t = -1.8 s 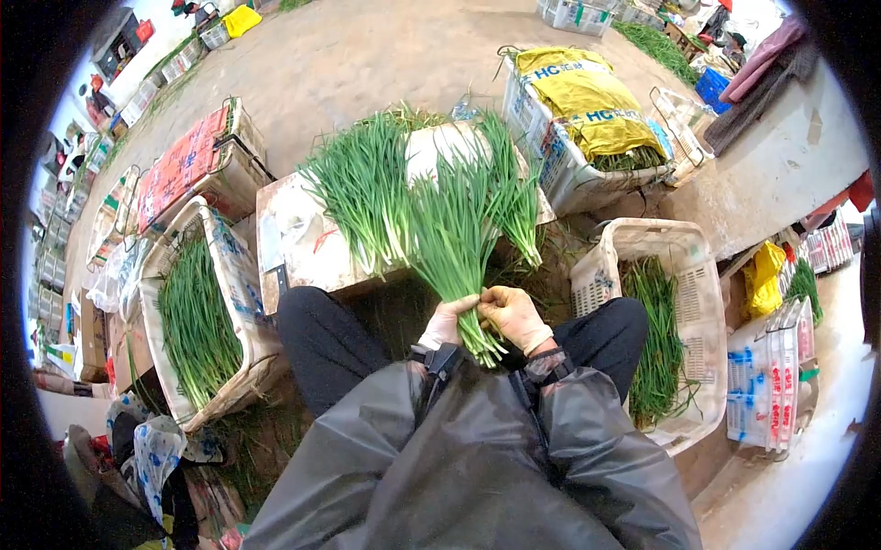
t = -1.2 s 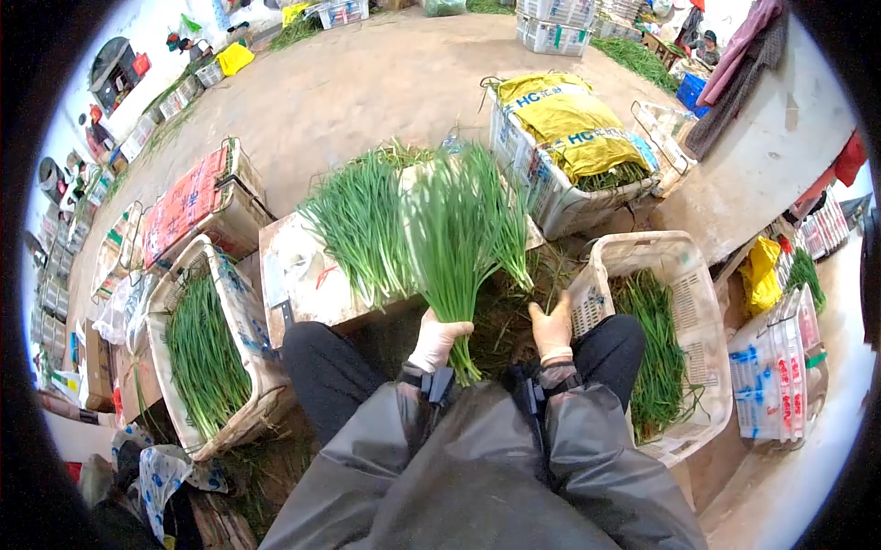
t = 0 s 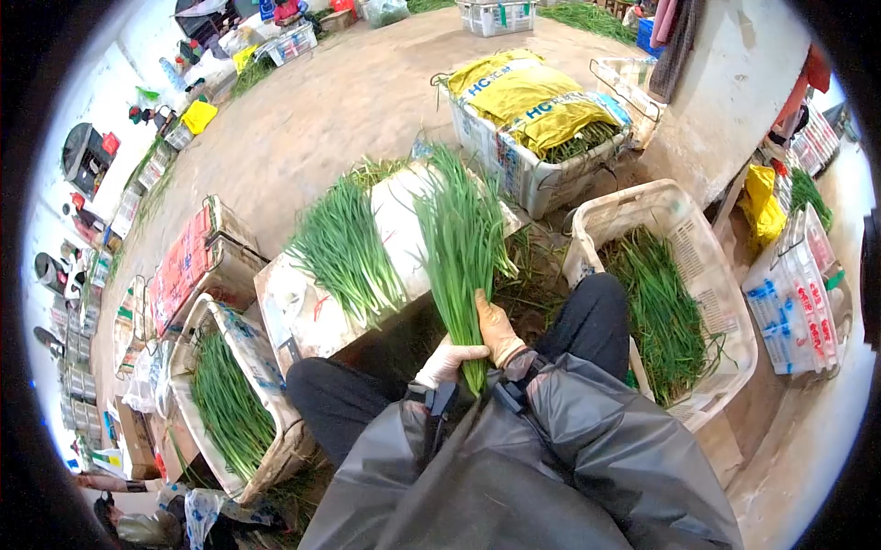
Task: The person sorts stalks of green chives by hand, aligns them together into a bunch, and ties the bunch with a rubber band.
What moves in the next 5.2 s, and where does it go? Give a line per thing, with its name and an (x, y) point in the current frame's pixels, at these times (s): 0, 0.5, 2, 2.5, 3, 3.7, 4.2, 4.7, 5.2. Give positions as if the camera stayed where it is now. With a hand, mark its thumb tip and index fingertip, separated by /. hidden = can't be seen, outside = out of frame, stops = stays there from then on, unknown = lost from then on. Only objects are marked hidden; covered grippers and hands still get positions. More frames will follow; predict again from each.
large bunch of green chives: (456, 272) (456, 271) (452, 258) (449, 257) (460, 256) (465, 255) (445, 253) (446, 253) (459, 248)
left hand: (485, 350)/(485, 326) (477, 362)/(477, 348) (477, 363)/(475, 347) (472, 354)/(470, 337) (474, 359)/(472, 343) (475, 356)/(475, 341) (465, 345)/(464, 330) (463, 346)/(460, 331) (470, 349)/(468, 336)
right hand: (479, 290)/(461, 305) (496, 268)/(508, 269) (481, 231)/(489, 219) (518, 230)/(513, 221) (539, 176)/(542, 165) (483, 236)/(486, 226) (522, 202)/(525, 208) (518, 190)/(521, 177) (490, 204)/(507, 177)

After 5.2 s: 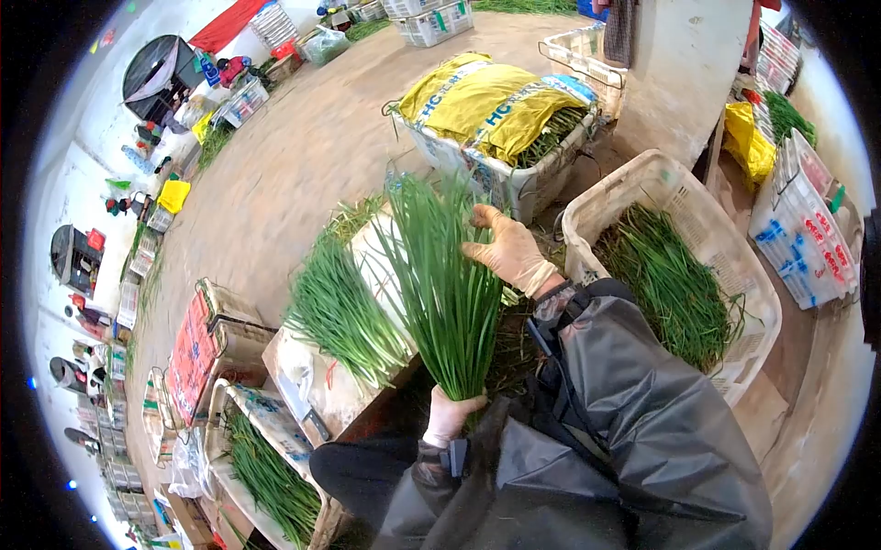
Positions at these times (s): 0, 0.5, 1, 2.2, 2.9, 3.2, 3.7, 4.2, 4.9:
large bunch of green chives: (447, 296) (447, 295) (442, 298) (446, 296) (477, 299) (489, 315) (443, 266) (328, 309) (337, 315)
left hand: (484, 396)/(479, 383) (484, 397)/(480, 381) (476, 397)/(470, 382) (472, 395)/(467, 377) (409, 387)/(405, 350) (389, 375)/(393, 340) (406, 360)/(394, 340) (355, 333)/(357, 328) (343, 337)/(337, 334)
right hand: (466, 246)/(477, 210) (474, 247)/(473, 235) (523, 216)/(514, 192) (494, 259)/(497, 255) (470, 413)/(444, 367) (439, 382)/(425, 351) (407, 343)/(400, 325) (372, 333)/(375, 318) (409, 322)/(411, 315)

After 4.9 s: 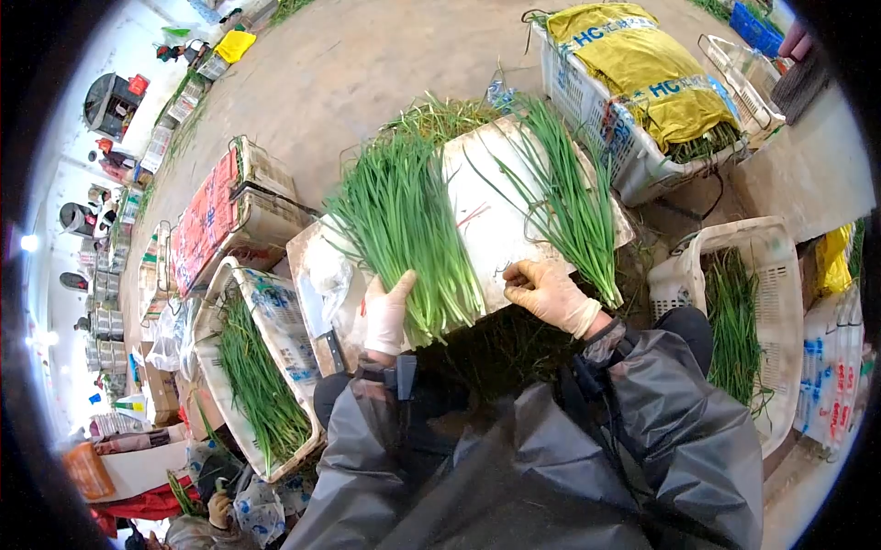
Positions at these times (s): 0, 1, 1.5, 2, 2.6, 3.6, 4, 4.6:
small bunch of green chives: (577, 209) (584, 203) (621, 213) (583, 317) (589, 333) (591, 341) (570, 324) (562, 318)
left hand: (410, 274)/(401, 264) (439, 281)/(382, 268) (413, 298)/(388, 281) (538, 351)/(562, 345) (538, 371)/(550, 369) (520, 373)/(545, 371) (521, 367)/(534, 360) (516, 361)/(530, 360)
right hand: (508, 291)/(509, 280) (569, 286)/(613, 245) (590, 271)/(591, 253) (545, 356)/(545, 341) (539, 350)/(531, 335) (540, 322)/(536, 327) (605, 312)/(596, 315) (565, 353)/(569, 335)

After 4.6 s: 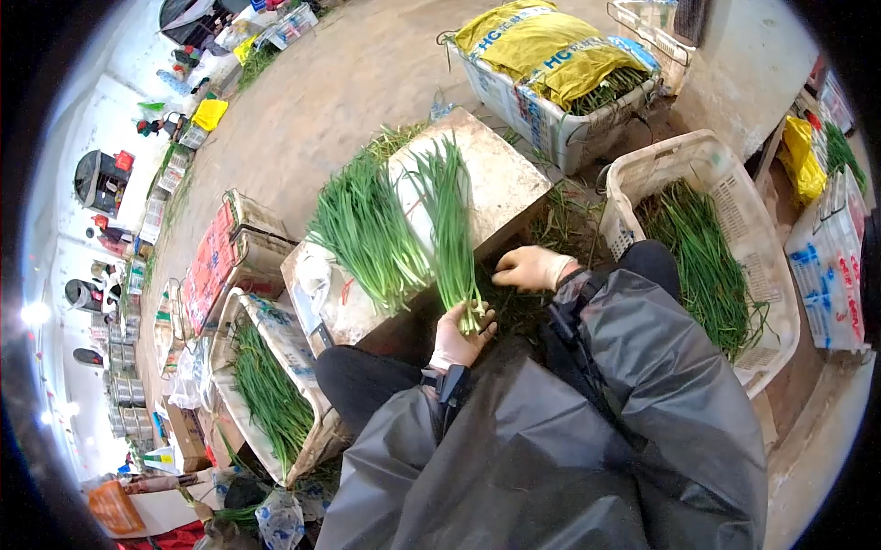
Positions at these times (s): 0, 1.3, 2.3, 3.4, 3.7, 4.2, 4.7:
small bunch of green chives: (452, 231) (466, 223) (469, 224) (462, 223) stops
left hand: (461, 304)/(474, 301) (488, 308)/(480, 302) (466, 300)/(487, 301) (478, 298)/(486, 297) (475, 296)/(481, 294) (467, 295)/(474, 292) (459, 289)/(474, 291)
right hand: (495, 282)/(503, 273) (467, 279)/(472, 267) (485, 293)/(487, 268) (480, 290)/(479, 276) (481, 286)/(480, 273) (472, 304)/(468, 292) (567, 230)/(574, 215)

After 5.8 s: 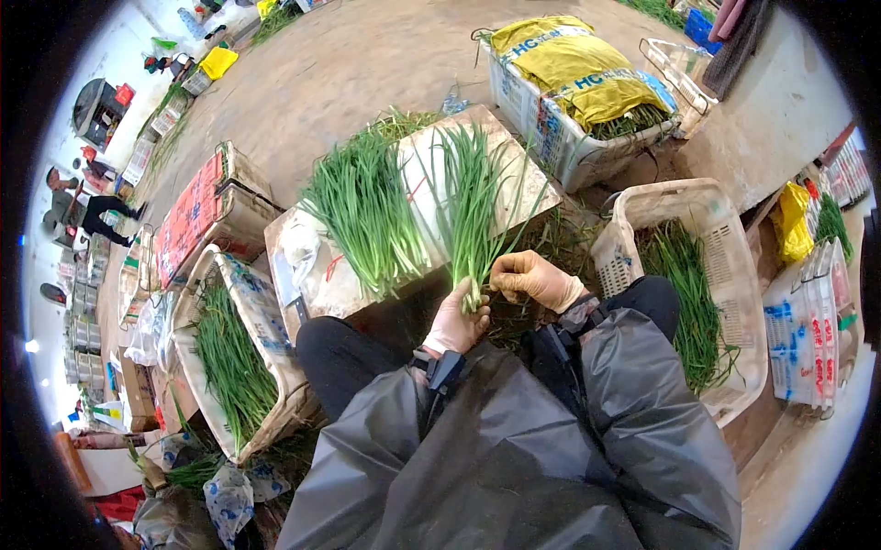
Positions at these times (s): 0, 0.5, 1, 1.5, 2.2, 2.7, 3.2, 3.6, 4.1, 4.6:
left hand: (462, 279)/(476, 288) (463, 285)/(481, 288) (473, 289)/(483, 294) (473, 288)/(482, 291) (467, 279)/(483, 282) (473, 281)/(485, 276) (471, 282)/(480, 281) (475, 280)/(485, 281) (485, 283)/(490, 285) (466, 282)/(470, 281)
right hand: (494, 280)/(493, 286) (494, 292)/(495, 282) (483, 301)/(492, 297) (492, 272)/(495, 272) (480, 290)/(482, 288) (485, 299)/(479, 291) (548, 245)/(560, 241) (491, 295)/(497, 302) (493, 298)/(499, 295) (572, 240)/(577, 241)

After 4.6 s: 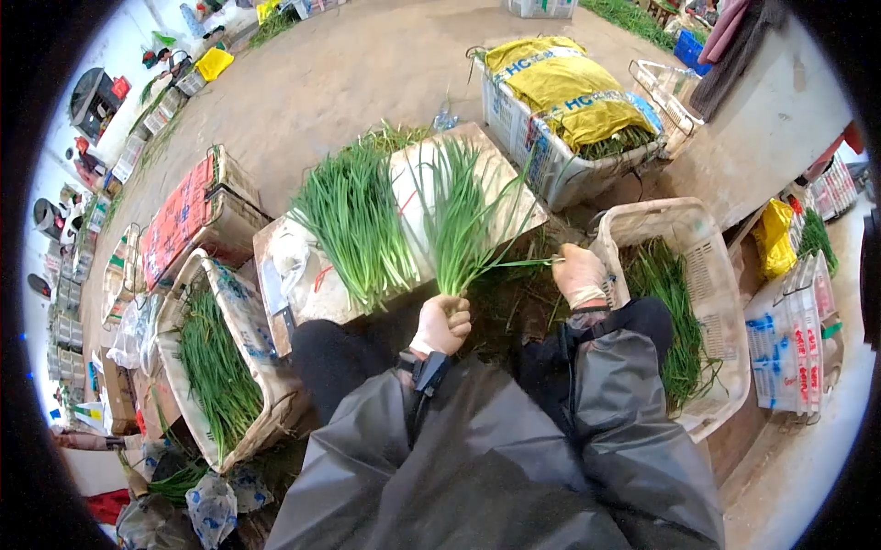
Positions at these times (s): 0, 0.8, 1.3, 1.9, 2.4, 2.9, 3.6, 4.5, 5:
small bunch of green chives: (456, 223) (438, 230) (441, 232) (441, 232) (440, 231) (444, 231) (446, 231) (459, 227) (487, 225)
left hand: (456, 296)/(460, 295) (443, 302)/(453, 305) (444, 302)/(457, 305) (447, 298)/(461, 301) (463, 303)/(466, 305) (467, 306)/(470, 305) (476, 313)/(472, 308) (461, 314)/(451, 302) (455, 290)/(448, 284)
right hand: (559, 256)/(564, 258) (548, 258)/(555, 249) (460, 301)/(466, 306) (469, 295)/(469, 300) (496, 264)/(491, 268) (476, 292)/(477, 292) (460, 300)/(460, 290) (453, 291)/(449, 292) (487, 278)/(480, 272)

